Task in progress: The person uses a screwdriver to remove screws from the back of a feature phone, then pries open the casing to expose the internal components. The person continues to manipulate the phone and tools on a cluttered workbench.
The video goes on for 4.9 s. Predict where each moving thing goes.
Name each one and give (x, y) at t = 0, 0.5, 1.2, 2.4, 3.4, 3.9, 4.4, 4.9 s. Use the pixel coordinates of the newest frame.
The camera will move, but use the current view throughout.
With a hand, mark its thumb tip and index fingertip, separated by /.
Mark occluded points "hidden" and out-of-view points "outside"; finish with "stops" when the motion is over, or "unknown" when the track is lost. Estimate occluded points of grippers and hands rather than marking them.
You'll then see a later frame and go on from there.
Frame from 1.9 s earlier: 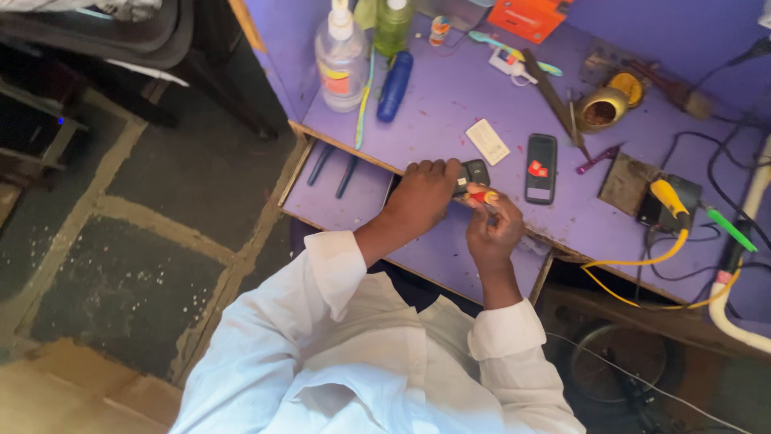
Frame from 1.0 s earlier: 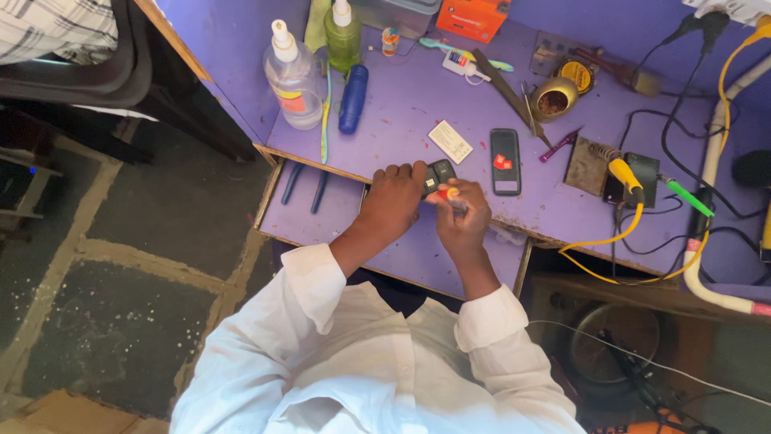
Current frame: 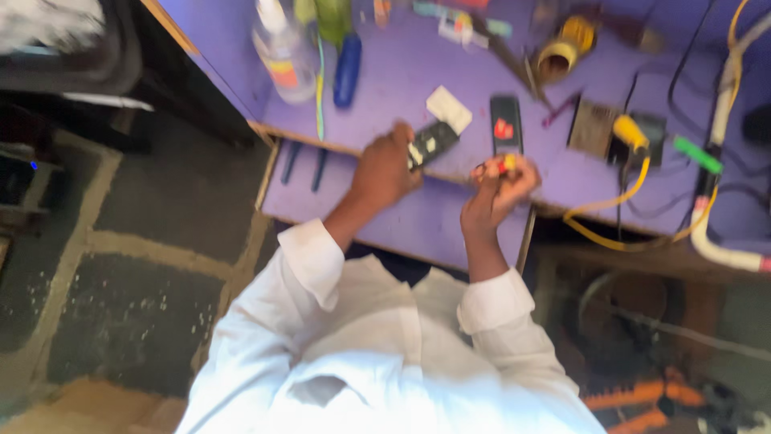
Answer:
black feature phone: (430, 143) (454, 157) (464, 161) (459, 145) (478, 175) (482, 179) (479, 183) (474, 183)
red and yellow screwdriver: (501, 166) (475, 201) (482, 211) (489, 205) (509, 196) (515, 196) stops
left hand: (420, 177)/(408, 140) (450, 198)/(426, 159) (461, 205)/(457, 158) (436, 162)/(459, 148) (442, 175)/(486, 183) (447, 178)/(479, 192) (443, 179)/(485, 190) (443, 182)/(471, 194)
right hand: (485, 165)/(505, 156) (453, 188)/(454, 166) (464, 193)/(469, 168) (446, 201)/(487, 159) (478, 199)/(524, 139) (487, 193)/(521, 146) (500, 193)/(521, 156) (492, 186)/(515, 152)

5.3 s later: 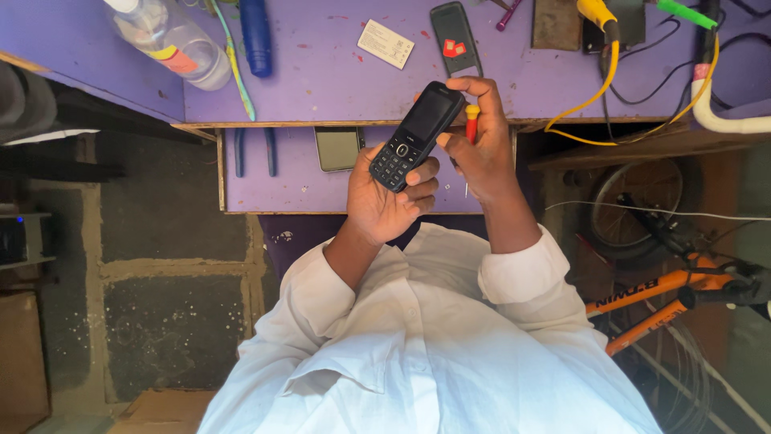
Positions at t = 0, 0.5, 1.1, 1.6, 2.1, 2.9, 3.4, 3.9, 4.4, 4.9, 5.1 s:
black feature phone: (417, 136) (404, 141) (397, 150) (369, 145) (370, 129) (369, 135) (371, 135) (361, 132) stops
red and yellow screwdriver: (471, 134) (460, 129) (449, 137) (481, 155) (483, 146) (453, 172) (465, 151) (434, 173) (441, 174) (450, 164) (451, 157)
left hand: (383, 145)/(417, 150) (364, 147)/(414, 145) (359, 155)/(410, 165) (337, 156)/(372, 165) (334, 140)/(380, 137) (337, 143)/(371, 137) (338, 141)/(372, 142) (330, 145)/(383, 148) (330, 145)/(385, 148) (330, 146)/(376, 144) (329, 145)/(385, 137)
right hand: (443, 133)/(455, 84) (433, 135)/(440, 83) (415, 161)/(426, 89) (509, 98)/(486, 107) (499, 140)/(491, 129) (410, 147)/(417, 146) (421, 138)/(425, 135) (399, 154)/(408, 150) (408, 154)/(414, 149) (409, 138)/(421, 141) (410, 136)/(419, 135)

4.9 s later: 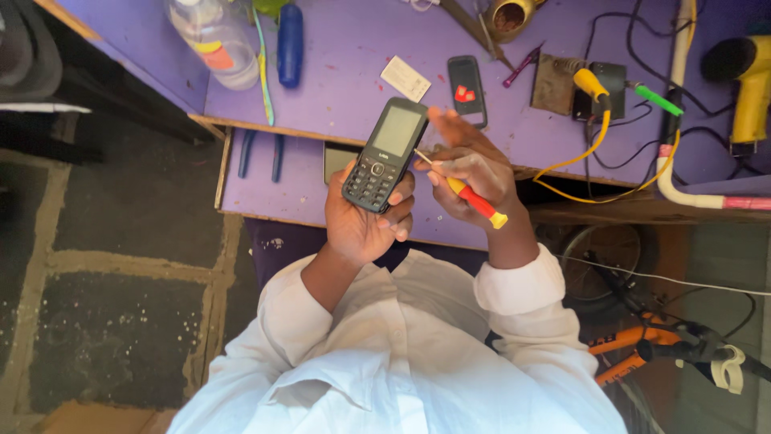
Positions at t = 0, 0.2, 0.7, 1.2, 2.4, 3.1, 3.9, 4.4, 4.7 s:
black feature phone: (385, 154) (386, 151) (389, 159) (400, 176) (426, 159) (413, 103) (417, 111) (426, 124) (428, 125)
red and yellow screwdriver: (464, 192) (464, 187) (441, 204) (491, 215) (460, 159) (455, 137) (454, 155) (483, 165) (486, 164)
left hand: (351, 160)/(398, 164) (351, 158)/(407, 159) (357, 163)/(396, 168) (366, 176)/(416, 187) (434, 189)/(433, 152) (415, 112)/(427, 112) (428, 129)/(416, 94) (430, 137)/(429, 108) (430, 131)/(432, 109)
right hand: (429, 164)/(442, 168) (428, 163)/(438, 163) (420, 185)/(423, 173) (470, 197)/(474, 188) (435, 168)/(433, 138) (421, 143)/(426, 109) (436, 147)/(429, 101) (453, 146)/(445, 121) (461, 147)/(450, 127)

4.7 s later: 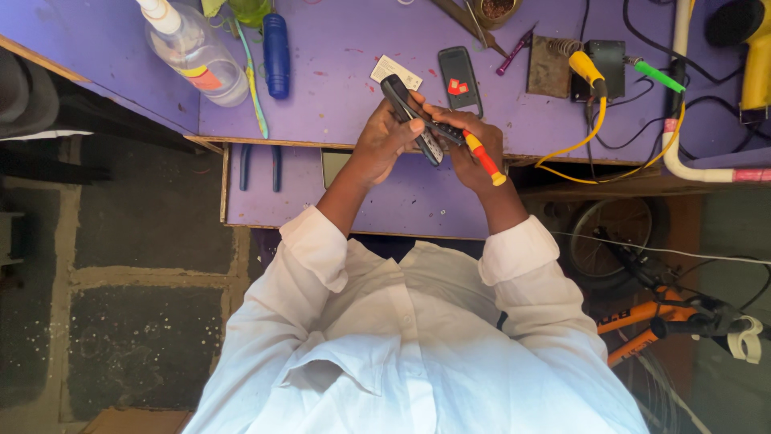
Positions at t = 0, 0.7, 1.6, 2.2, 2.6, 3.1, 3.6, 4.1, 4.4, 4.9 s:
black feature phone: (416, 117) (415, 115) (389, 136) (395, 140) (399, 142) (405, 147) (418, 164) (430, 160) (422, 158) (431, 158)
red and yellow screwdriver: (478, 152) (474, 157) (434, 327) (472, 352) (435, 316) (485, 236) (470, 179) (487, 189) (514, 175) (523, 236)
left hand: (418, 123)/(419, 100) (417, 117)/(414, 92) (391, 137)/(370, 106) (401, 147)/(379, 115) (403, 152)/(384, 119) (411, 161)/(390, 125) (424, 174)/(408, 133) (435, 174)/(421, 130) (429, 173)/(411, 131) (440, 177)/(416, 134)
right hand: (452, 137)/(438, 117) (443, 138)/(433, 119) (401, 244)/(392, 241) (447, 314)/(442, 311) (429, 327)/(429, 306) (502, 230)/(490, 222) (463, 170)/(451, 146) (458, 161)/(473, 160) (460, 177)/(497, 142) (515, 259)/(545, 232)

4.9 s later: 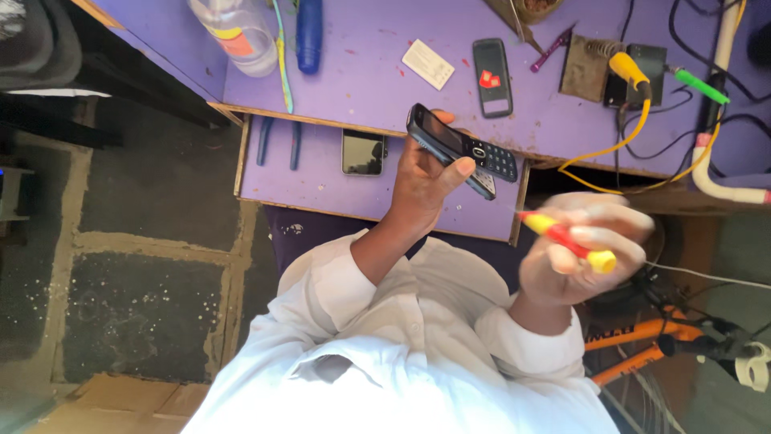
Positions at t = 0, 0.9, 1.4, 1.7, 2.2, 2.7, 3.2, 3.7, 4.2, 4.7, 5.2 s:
black feature phone: (461, 148) (455, 145) (450, 146) (449, 143) (445, 141) (436, 141) (437, 145) (442, 152) (428, 137) (439, 142) (431, 143)
red and yellow screwdriver: (557, 234) (487, 188) (453, 188) (489, 201) (488, 199) (475, 197) (471, 201) (423, 217) (478, 202) (465, 186) (511, 224)
left hand: (469, 168)/(448, 122) (463, 165)/(444, 116) (467, 176)/(434, 124) (465, 171)/(432, 120) (462, 168)/(428, 115) (457, 167)/(418, 115) (457, 171)/(420, 120) (463, 180)/(424, 124) (449, 159)/(406, 106) (460, 168)/(419, 114) (457, 164)/(408, 116)
right hand: (548, 256)/(579, 232) (489, 207)/(515, 192) (454, 197)/(468, 189) (485, 209)/(506, 196) (485, 201)/(504, 192) (471, 200)/(477, 182) (467, 208)/(473, 187) (430, 222)/(431, 206) (468, 209)/(488, 195) (457, 193)/(469, 178) (508, 230)/(524, 213)

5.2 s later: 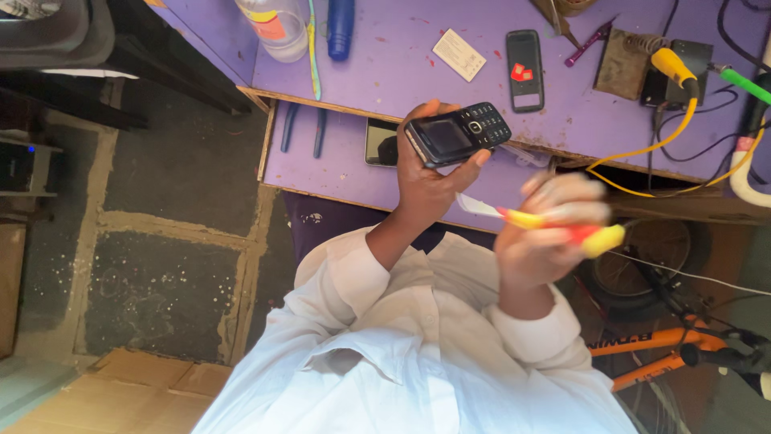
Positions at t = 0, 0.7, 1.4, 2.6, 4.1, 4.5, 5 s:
black feature phone: (458, 135) (463, 159) (474, 163) (487, 158) (531, 199) (567, 242) (568, 238)
red and yellow screwdriver: (542, 223) (480, 172) (488, 165) (517, 170) hidden hidden hidden
left hand: (484, 158)/(436, 106) (486, 194)/(456, 113) (487, 191)/(471, 121) (489, 196)/(467, 125) (507, 210)/(503, 157) (538, 245)/(548, 198) (536, 238)/(542, 196)
right hand: (539, 228)/(555, 212) (465, 191)/(436, 129) (453, 183)/(447, 122) (462, 182)/(463, 122) (590, 197)/(533, 159) (628, 252)/(587, 191) (626, 259)/(582, 188)

